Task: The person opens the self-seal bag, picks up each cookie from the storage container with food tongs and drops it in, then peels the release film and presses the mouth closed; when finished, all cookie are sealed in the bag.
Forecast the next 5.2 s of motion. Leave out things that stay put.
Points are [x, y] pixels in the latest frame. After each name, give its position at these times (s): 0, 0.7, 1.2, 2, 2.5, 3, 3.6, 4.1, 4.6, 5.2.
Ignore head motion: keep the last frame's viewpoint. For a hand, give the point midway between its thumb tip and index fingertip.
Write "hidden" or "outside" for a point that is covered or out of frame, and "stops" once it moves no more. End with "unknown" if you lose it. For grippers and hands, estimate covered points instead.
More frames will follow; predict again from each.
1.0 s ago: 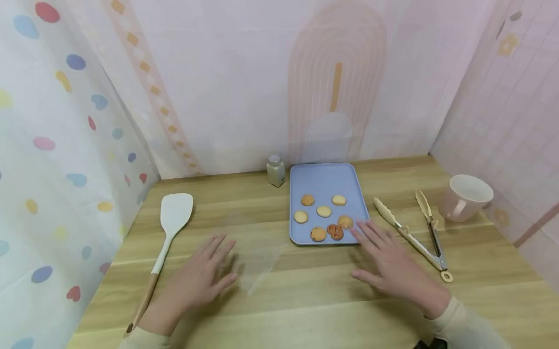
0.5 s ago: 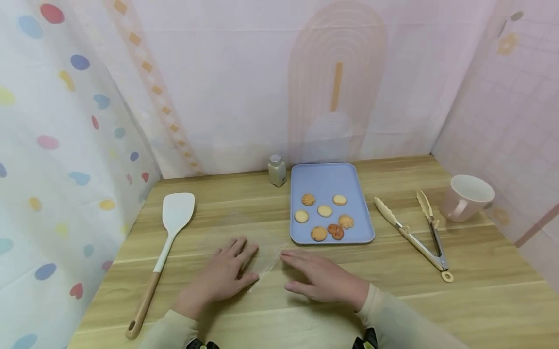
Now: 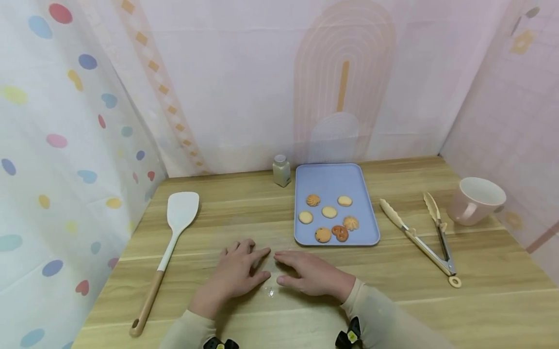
clear self-seal plastic bag: [253, 260] [255, 257] [257, 256] [254, 251] [257, 256] [259, 260] [262, 255] [263, 256] [263, 253] [266, 244]
left hand: [257, 259] [253, 260] [250, 260] [241, 247] [247, 250] [254, 255] [262, 258] [255, 258] [252, 252] [249, 251]
right hand: [263, 265] [263, 265] [264, 266] [266, 247] [262, 248] [262, 253] [269, 241] [270, 239] [265, 246] [277, 231]

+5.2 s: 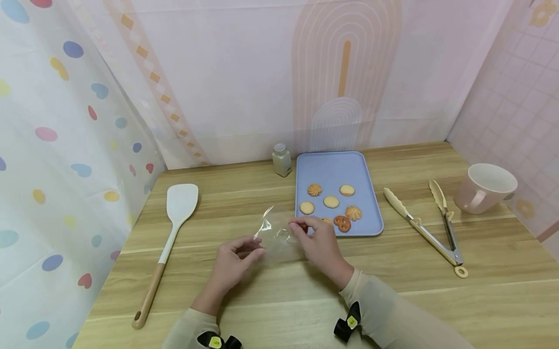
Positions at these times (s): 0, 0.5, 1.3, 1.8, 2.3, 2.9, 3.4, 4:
left hand: [250, 245] [243, 238] [237, 235] [236, 236] [236, 236] [222, 226] [251, 234] [267, 240]
right hand: [277, 224] [288, 215] [273, 229] [269, 234] [268, 233] [272, 231] [269, 233] [266, 238]

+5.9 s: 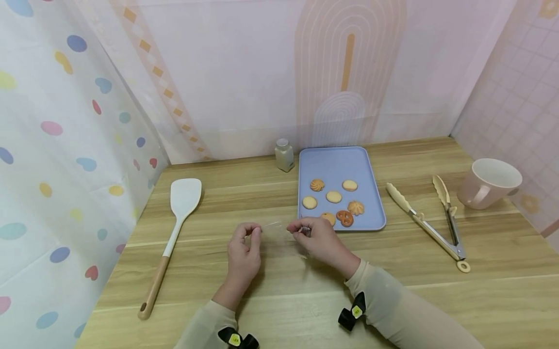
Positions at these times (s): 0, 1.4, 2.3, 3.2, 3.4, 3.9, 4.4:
left hand: [247, 229] [257, 234] [254, 229] [248, 227] [248, 227] [252, 230] [255, 231]
right hand: [279, 231] [274, 239] [276, 225] [273, 234] [273, 231] [288, 213] [371, 201]

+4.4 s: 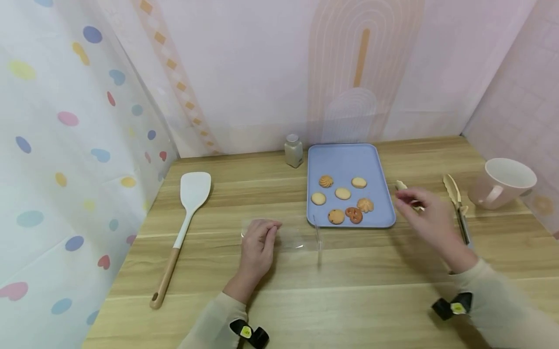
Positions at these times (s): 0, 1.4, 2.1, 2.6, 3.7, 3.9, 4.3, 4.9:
cream and steel food tongs: [452, 219] [441, 220] [439, 216] [447, 206] [366, 190] [360, 200] [358, 206] [355, 207]
right hand: [382, 198] [426, 217] [425, 212] [432, 204] [358, 194] [354, 202] [353, 206] [346, 206]

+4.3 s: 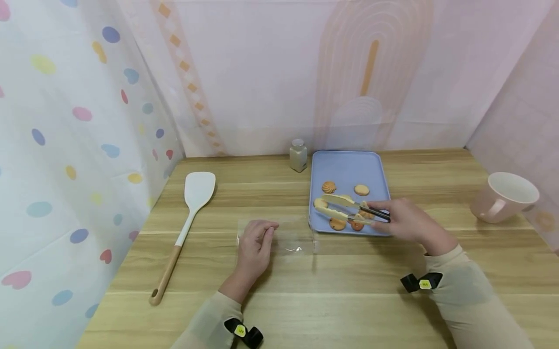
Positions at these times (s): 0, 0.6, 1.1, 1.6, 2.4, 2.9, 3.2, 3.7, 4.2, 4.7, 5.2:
cream and steel food tongs: [360, 212] [356, 213] [356, 212] [357, 208] [344, 226] [332, 239] [325, 243] [325, 243] [329, 245] [326, 244] [323, 249]
pale round cookie: [321, 204] [321, 204] [321, 202] [318, 196] [299, 221] [292, 238] [287, 244] [287, 244] [286, 247] [283, 244] [281, 250]
right hand: [355, 213] [348, 212] [348, 212] [354, 208] [344, 227] [333, 238] [325, 243] [326, 242] [329, 244] [325, 244] [323, 247]

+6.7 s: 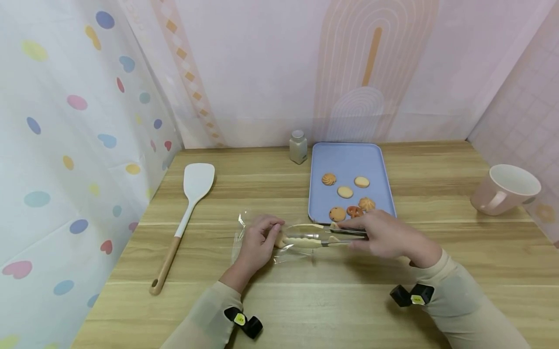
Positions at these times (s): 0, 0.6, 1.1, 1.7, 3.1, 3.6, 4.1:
cream and steel food tongs: [327, 237] [360, 211] [378, 201] [373, 204] [360, 206] [363, 205] [354, 206]
pale oval cookie: [345, 192] [345, 192] [345, 192] [345, 192] [322, 196] stops
right hand: [329, 235] [358, 213] [376, 201] [369, 204] [355, 206] [358, 203] [349, 205]

